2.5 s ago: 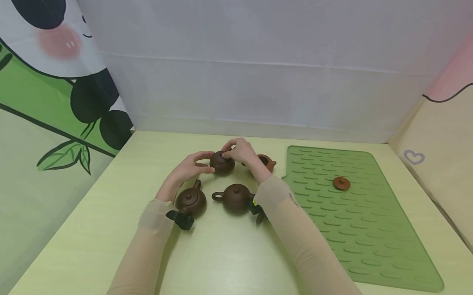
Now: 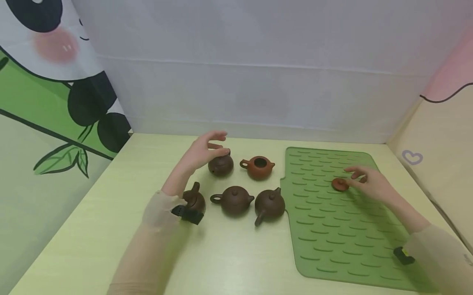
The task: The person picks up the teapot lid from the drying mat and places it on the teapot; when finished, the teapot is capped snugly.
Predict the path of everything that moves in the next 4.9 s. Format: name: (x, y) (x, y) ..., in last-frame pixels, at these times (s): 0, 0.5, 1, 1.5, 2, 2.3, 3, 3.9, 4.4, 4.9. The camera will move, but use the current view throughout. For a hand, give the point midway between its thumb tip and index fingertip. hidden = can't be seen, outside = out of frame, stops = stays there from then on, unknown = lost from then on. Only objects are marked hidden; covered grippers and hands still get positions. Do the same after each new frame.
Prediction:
reddish-brown clay teapot lid: (340, 184) (340, 184) (340, 184) (340, 184) (339, 184) (339, 184) (320, 168) (270, 152) (262, 159) (258, 161)
left hand: (221, 142) (239, 155) (240, 161) stops
right hand: (337, 175) (339, 181) (339, 182) (336, 182) (335, 181) (333, 181) (314, 165) (266, 151) (257, 156) (255, 160)

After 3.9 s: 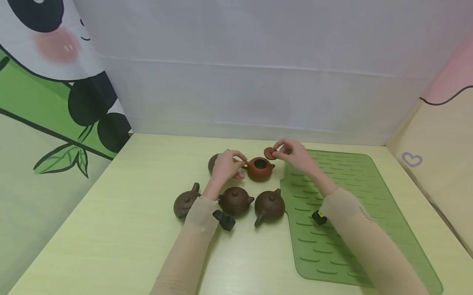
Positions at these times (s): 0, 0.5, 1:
reddish-brown clay teapot lid: (271, 153) (262, 160) (258, 162)
right hand: (266, 152) (258, 157) (255, 161)

